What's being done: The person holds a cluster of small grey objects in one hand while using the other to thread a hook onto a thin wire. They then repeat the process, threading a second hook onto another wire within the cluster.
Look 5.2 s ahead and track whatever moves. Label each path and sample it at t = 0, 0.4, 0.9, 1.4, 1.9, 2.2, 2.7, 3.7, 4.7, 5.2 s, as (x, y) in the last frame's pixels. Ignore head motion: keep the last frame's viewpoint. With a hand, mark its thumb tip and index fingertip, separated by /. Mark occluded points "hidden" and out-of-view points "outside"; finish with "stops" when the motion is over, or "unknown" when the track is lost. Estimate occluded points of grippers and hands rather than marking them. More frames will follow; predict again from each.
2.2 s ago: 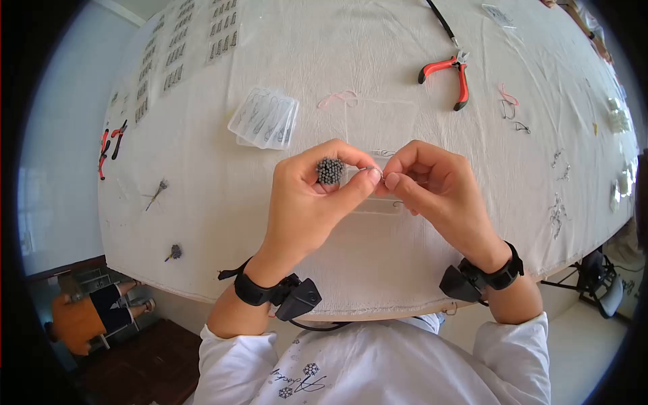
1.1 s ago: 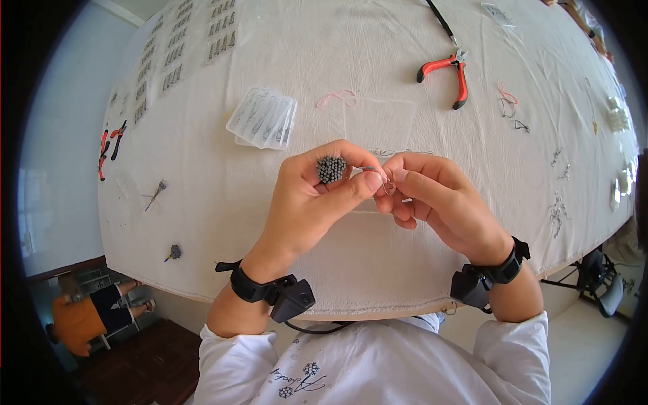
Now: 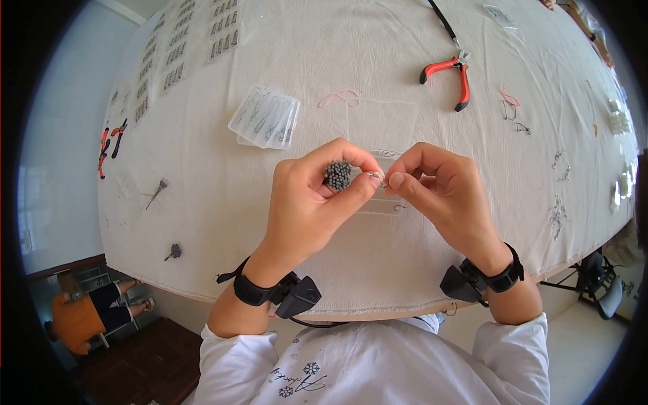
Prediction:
cluster of small grey beads on wires: (338, 175) (336, 177) (339, 175) (329, 169) (336, 174) (337, 172) (338, 172) (339, 170) (341, 180) (345, 187)
small metal fishing hook: (384, 181) (384, 180) (390, 183) (386, 176) (392, 174) (396, 174) stops
left hand: (371, 177)/(369, 175) (370, 178)/(370, 171) (378, 181)/(375, 175) (376, 170)/(372, 167) (379, 178)/(376, 169) (380, 184)/(381, 167) (380, 178)/(377, 171) (363, 173)/(360, 176) (368, 181)/(366, 179) (369, 177)/(364, 179)
right hand: (395, 176)/(391, 179) (396, 177)/(391, 180) (398, 173)/(400, 177) (395, 182)/(390, 182) (398, 178)/(396, 181) (401, 177)/(404, 180) (401, 175)/(404, 177) (407, 170)/(413, 171) unknown

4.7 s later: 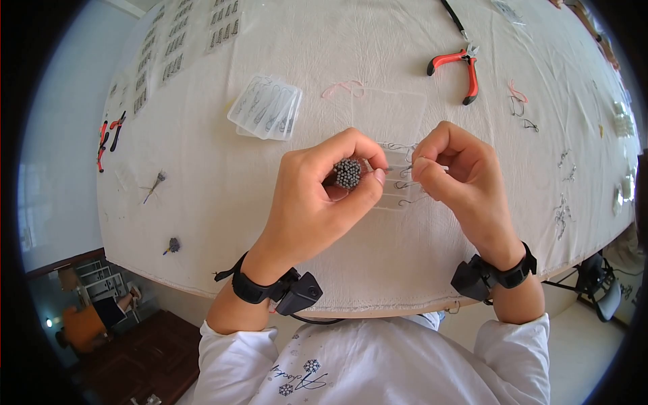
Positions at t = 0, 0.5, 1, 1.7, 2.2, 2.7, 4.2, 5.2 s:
cluster of small grey beads on wires: (347, 173) (351, 180) (352, 188) (347, 190) (342, 189) (317, 156) (365, 202) (332, 170)
small metal fishing hook: (408, 167) (409, 168) (410, 169) (407, 169) (409, 167) (390, 164) (403, 183) (404, 182)
left hand: (375, 174)/(374, 172) (376, 170)/(371, 172) (375, 175)/(374, 177) (375, 175)/(380, 173) (375, 171)/(384, 167) (356, 154)/(356, 155) (373, 201)/(383, 193) (353, 179)/(355, 172)

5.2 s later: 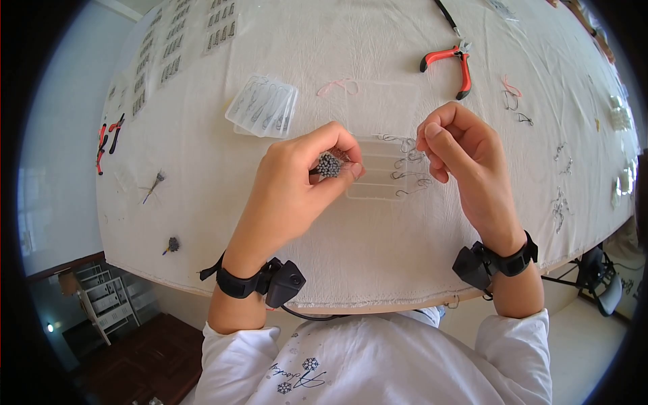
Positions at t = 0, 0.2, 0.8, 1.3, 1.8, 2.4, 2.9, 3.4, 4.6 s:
cluster of small grey beads on wires: (327, 165) (342, 177) (359, 188) (346, 179) (320, 157) (341, 170) (344, 172) (347, 174) (342, 170)
small metal fishing hook: (422, 182) (422, 182) (408, 180) (395, 179) (402, 161) (391, 174) (396, 177) (391, 175) (385, 169)
left hand: (347, 173)/(349, 166) (356, 182)/(361, 170) (369, 193)/(381, 177) (374, 181)/(373, 176) (356, 154)/(349, 158) (381, 177)/(375, 174) (385, 179)/(378, 176) (380, 181)/(378, 178) (383, 177)/(375, 173)

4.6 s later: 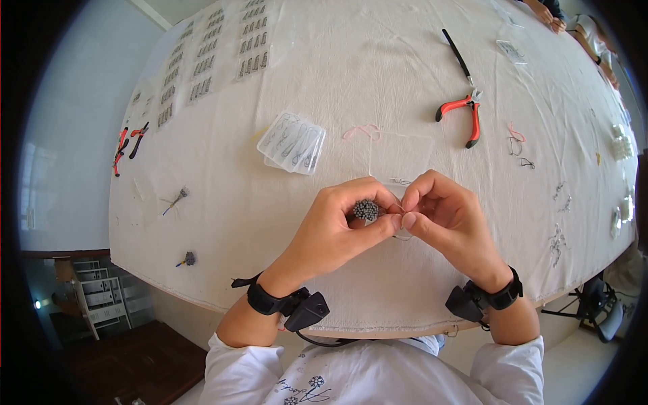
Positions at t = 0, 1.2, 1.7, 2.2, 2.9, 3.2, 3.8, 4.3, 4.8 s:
left hand: (400, 219)/(393, 215) (393, 208)/(390, 207) (393, 210)/(391, 209) (393, 207)/(389, 208) (393, 209)/(389, 209) (394, 212)/(390, 209) (394, 214)/(389, 209) (395, 212)/(388, 210) (395, 208)/(386, 207)

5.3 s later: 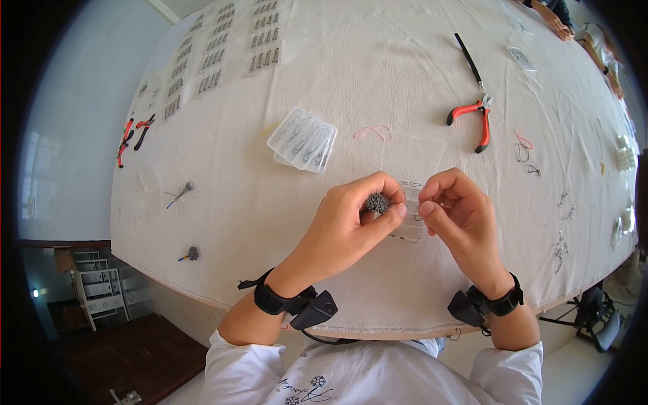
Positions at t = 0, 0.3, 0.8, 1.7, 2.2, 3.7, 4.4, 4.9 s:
right hand: (423, 205)/(425, 196) (421, 207)/(426, 195) (423, 206)/(431, 192) (421, 212)/(423, 202) (419, 210)/(424, 208) (416, 205)/(421, 210) (414, 207)/(420, 186) (408, 213)/(410, 204)

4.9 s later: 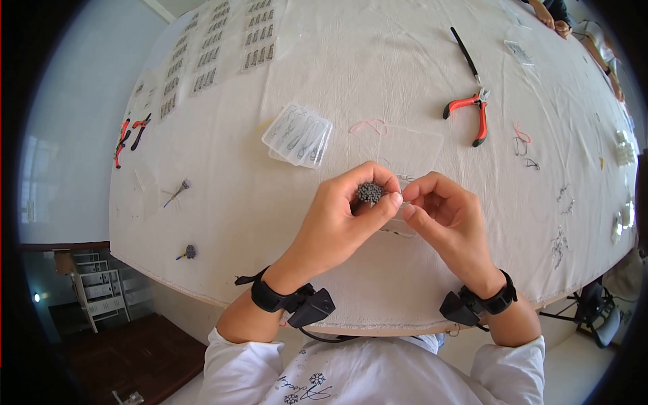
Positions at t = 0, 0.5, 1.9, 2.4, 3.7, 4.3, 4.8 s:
cluster of small grey beads on wires: (369, 193) (372, 196) (368, 195) (367, 193) (371, 197) (379, 206) (378, 204)
left hand: (396, 197)/(391, 199) (400, 202)/(394, 202) (405, 206)/(395, 206) (401, 202)/(395, 202) (399, 205)/(392, 203) (407, 209)/(396, 206) (405, 211)/(401, 203)
right hand: (404, 207)/(406, 198) (407, 206)/(407, 203) (410, 206)/(410, 202) (407, 208)/(409, 203) (410, 208)/(417, 199) (411, 207)/(413, 205) (416, 199)/(416, 201)

